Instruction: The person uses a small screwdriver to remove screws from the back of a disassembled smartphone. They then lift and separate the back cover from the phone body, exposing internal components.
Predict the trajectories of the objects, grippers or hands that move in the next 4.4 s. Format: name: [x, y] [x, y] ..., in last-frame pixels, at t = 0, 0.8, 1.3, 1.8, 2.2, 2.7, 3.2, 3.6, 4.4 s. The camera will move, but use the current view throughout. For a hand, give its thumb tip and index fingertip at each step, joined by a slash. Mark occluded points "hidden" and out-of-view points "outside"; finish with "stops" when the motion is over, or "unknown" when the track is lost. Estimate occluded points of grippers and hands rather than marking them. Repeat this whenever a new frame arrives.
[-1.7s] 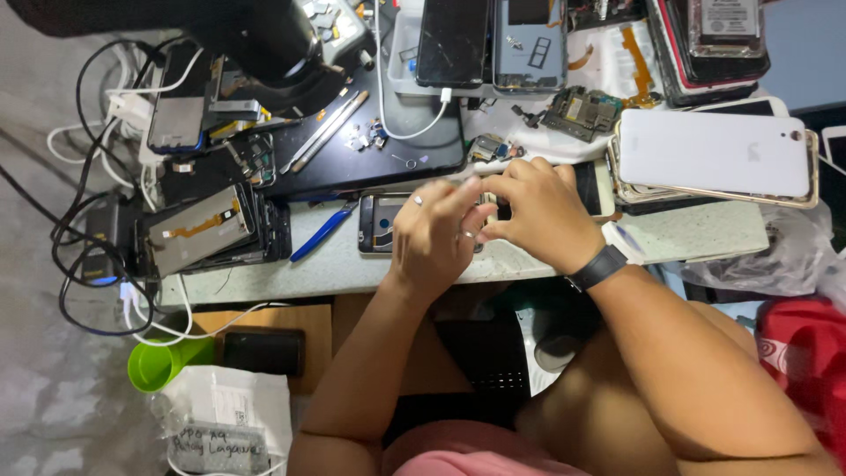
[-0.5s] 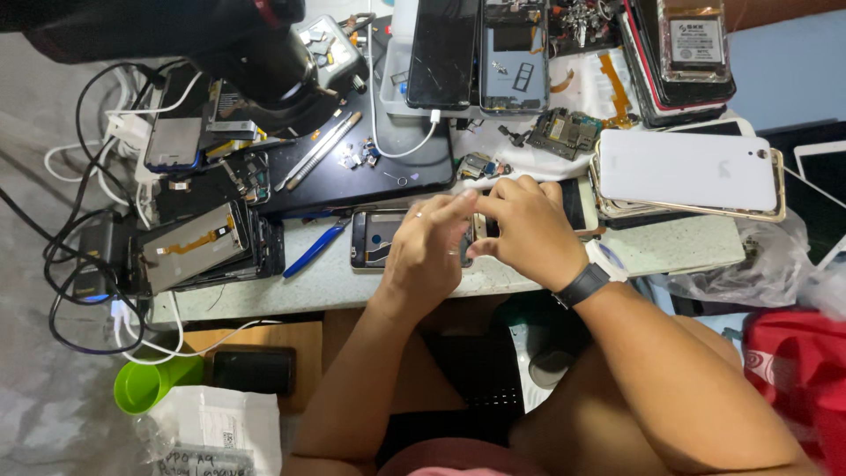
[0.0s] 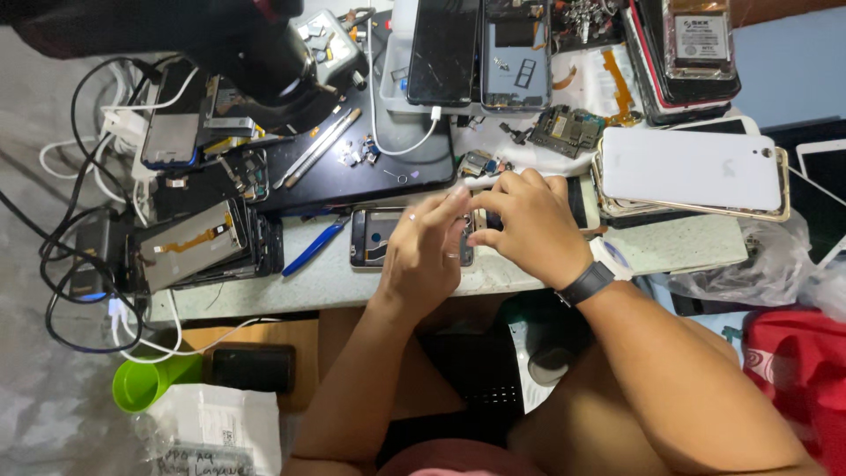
small silver screwdriver with red cap: hidden [453, 204] [443, 199] [439, 199] [432, 197] [428, 207] [433, 226] [432, 232] [438, 238]
left hand: [465, 216]/[462, 184] [462, 215]/[454, 176] [458, 211]/[435, 174] [459, 210]/[426, 174] [452, 193]/[417, 168] [449, 203]/[409, 179] [452, 233]/[417, 206] [449, 239]/[414, 213] [452, 244]/[424, 222]
right hand: [473, 244]/[471, 209] [472, 237]/[468, 209] [470, 237]/[464, 212] [471, 236]/[476, 225] [472, 232]/[478, 224] [476, 236]/[486, 225] [478, 238]/[476, 236] [481, 225]/[486, 221] [480, 254]/[472, 241]

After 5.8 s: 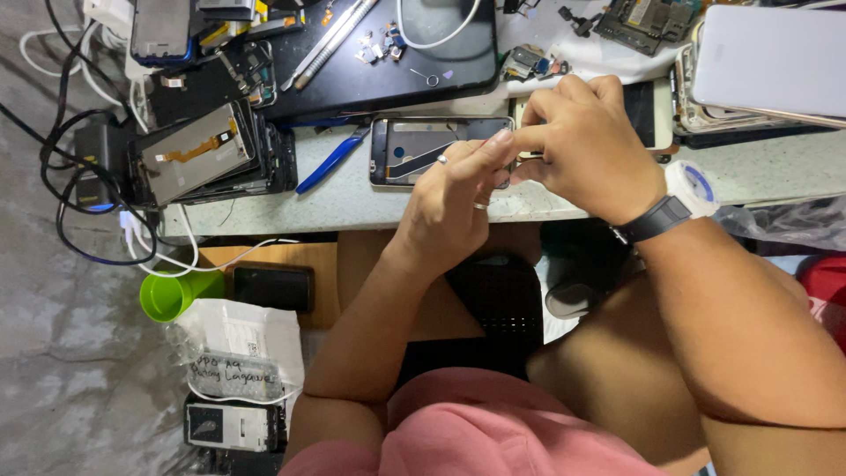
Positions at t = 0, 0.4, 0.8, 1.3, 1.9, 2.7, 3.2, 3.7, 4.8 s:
small silver screwdriver with red cap: [506, 155] [506, 148] [512, 150] [518, 151] [518, 155] [525, 152] [509, 166] [513, 169] hidden
left hand: [500, 167]/[504, 133] [500, 167]/[510, 124] [494, 171]/[520, 125] [502, 170]/[515, 133] [487, 182]/[516, 134] [507, 178]/[506, 144] [520, 181]/[508, 143] [519, 182]/[508, 145] [500, 191]/[500, 154]
right hand: [512, 182]/[509, 154] [514, 173]/[511, 155] [513, 174]/[517, 151] [514, 174]/[512, 152] [510, 184]/[508, 154] [513, 182]/[513, 161] [521, 180]/[515, 162] [520, 187]/[511, 166] [522, 202]/[528, 180]

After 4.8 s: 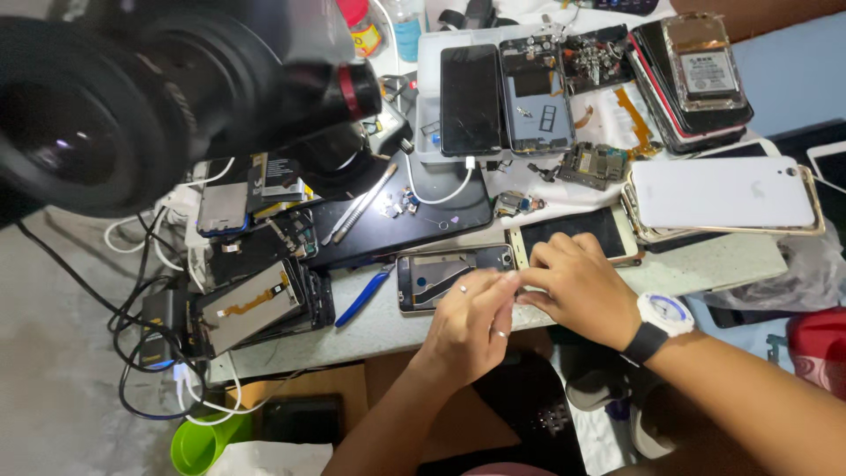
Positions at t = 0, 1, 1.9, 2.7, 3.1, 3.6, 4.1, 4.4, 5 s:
small silver screwdriver with red cap: hidden hidden hidden [502, 301] [495, 295] [474, 288] [468, 286] [469, 283] [451, 265]
left hand: [512, 299]/[511, 274] [525, 308]/[523, 284] [521, 306]/[510, 290] [506, 309]/[495, 293] [502, 300]/[490, 287] [490, 290]/[451, 276] [487, 288]/[441, 273] [488, 286]/[440, 269] [470, 263]/[430, 251]
right hand: [524, 303]/[526, 285] [524, 311]/[520, 292] [516, 311]/[519, 297] [519, 309]/[514, 294] [508, 309]/[508, 292] [512, 312]/[508, 294] [506, 304]/[507, 291] [508, 295]/[508, 285] [508, 281]/[512, 247]

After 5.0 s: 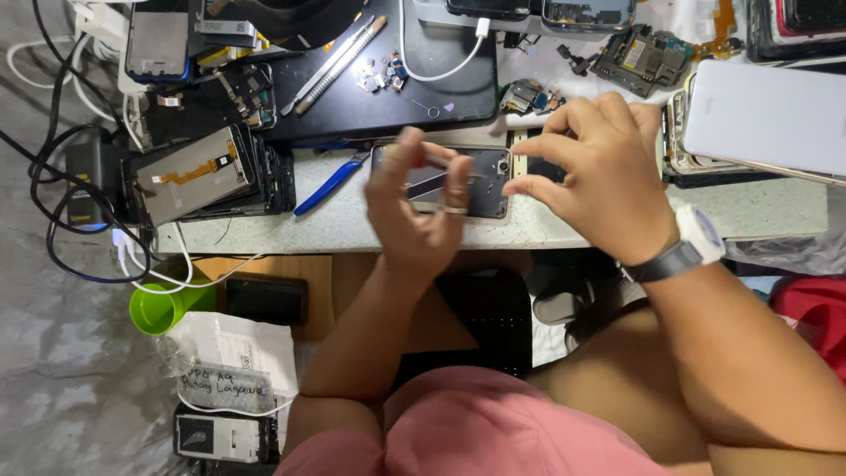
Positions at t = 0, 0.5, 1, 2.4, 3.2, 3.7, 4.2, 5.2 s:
opened smartphone with exposed internals: [440, 182] [449, 181] [555, 106] [538, 139] [529, 169] [553, 255] [548, 153] [563, 152]
small silver screwdriver with red cap: [438, 161] [360, 183] [364, 183] [429, 171] stops
left hand: [462, 162]/[411, 137] [368, 178]/[307, 149] [365, 181]/[321, 172] [483, 193]/[458, 150] [468, 218]/[460, 176] [460, 260]/[484, 249] [512, 221]/[488, 199] [532, 127]/[552, 90]
right hand: [504, 192]/[519, 151] [491, 224]/[509, 148] [609, 113]/[646, 84] [641, 49]/[603, 38] [602, 122]/[591, 81] [628, 254]/[604, 219] [639, 110]/[546, 101] [651, 77]/[557, 75]

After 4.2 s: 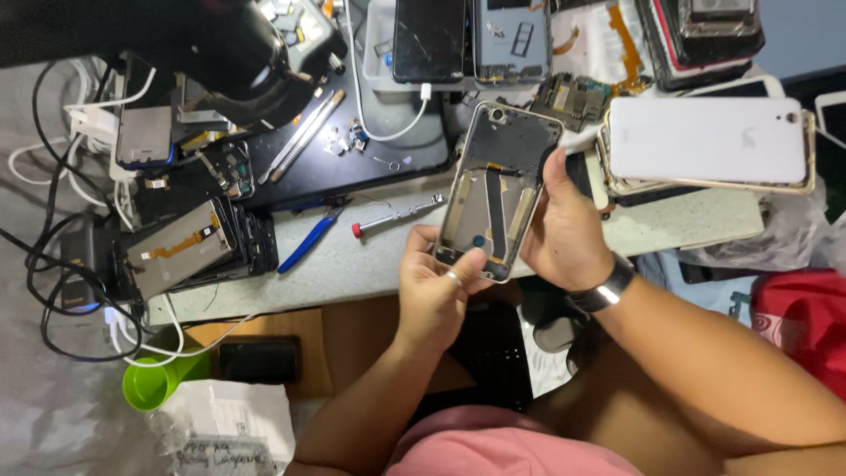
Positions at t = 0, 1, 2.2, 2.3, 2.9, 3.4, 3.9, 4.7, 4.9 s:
opened smartphone with exposed internals: [497, 190] [508, 187] [519, 197] [520, 197] [525, 192] [521, 182] [523, 177] [515, 183] [514, 186]
small silver screwdriver with red cap: [398, 216] [398, 216] [398, 216] [398, 216] [398, 216] [398, 216] [408, 214] [442, 190] [469, 184]
left hand: [477, 254]/[454, 236] [473, 171]/[481, 140] [485, 172]/[481, 135] [484, 172]/[481, 139] [491, 169]/[498, 145] [503, 190]/[528, 181] [391, 235]/[389, 209] [418, 212]/[416, 201] [451, 208]/[463, 194]
right hand: [566, 146]/[490, 145] [572, 117]/[495, 123] [565, 115]/[479, 137] [566, 114]/[482, 134] [577, 113]/[494, 122] [583, 111]/[510, 110] [588, 107]/[486, 129] [573, 114]/[483, 136] [569, 116]/[483, 133]

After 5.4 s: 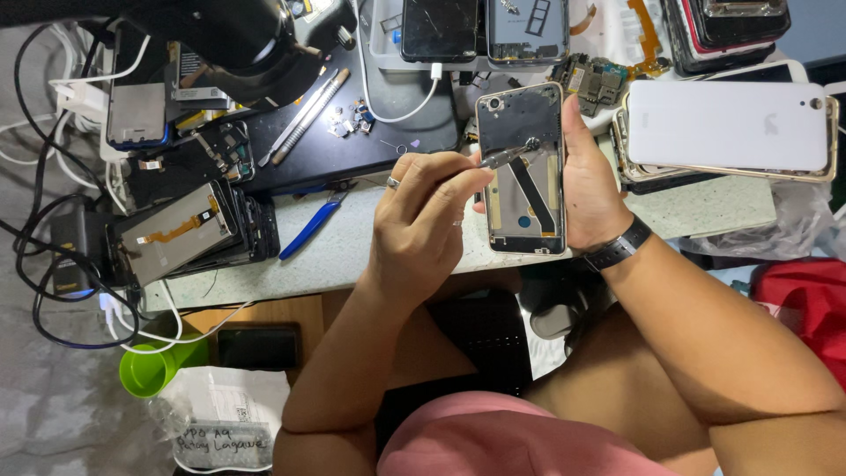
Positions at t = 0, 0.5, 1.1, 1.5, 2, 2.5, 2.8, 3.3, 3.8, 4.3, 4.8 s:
opened smartphone with exposed internals: [522, 169] [520, 177] [517, 195] [518, 194] [523, 182] stops
small silver screwdriver with red cap: [484, 163] [480, 164] [477, 180] [478, 178] [481, 171] stops
left hand: [462, 185]/[482, 169] [478, 185]/[495, 157] [459, 201]/[484, 182] [468, 182]/[473, 161] [471, 185]/[464, 165] [482, 173]/[475, 158] [484, 175]/[466, 157] [479, 180]/[476, 165] [479, 183]/[476, 164] [481, 182]/[468, 159] [477, 185]/[473, 150]
right hand: [581, 97]/[492, 115] [566, 103]/[491, 125] [552, 123]/[481, 159] [550, 121]/[477, 162] [561, 106]/[482, 147] [554, 115]/[480, 148] [559, 112]/[481, 146] stops

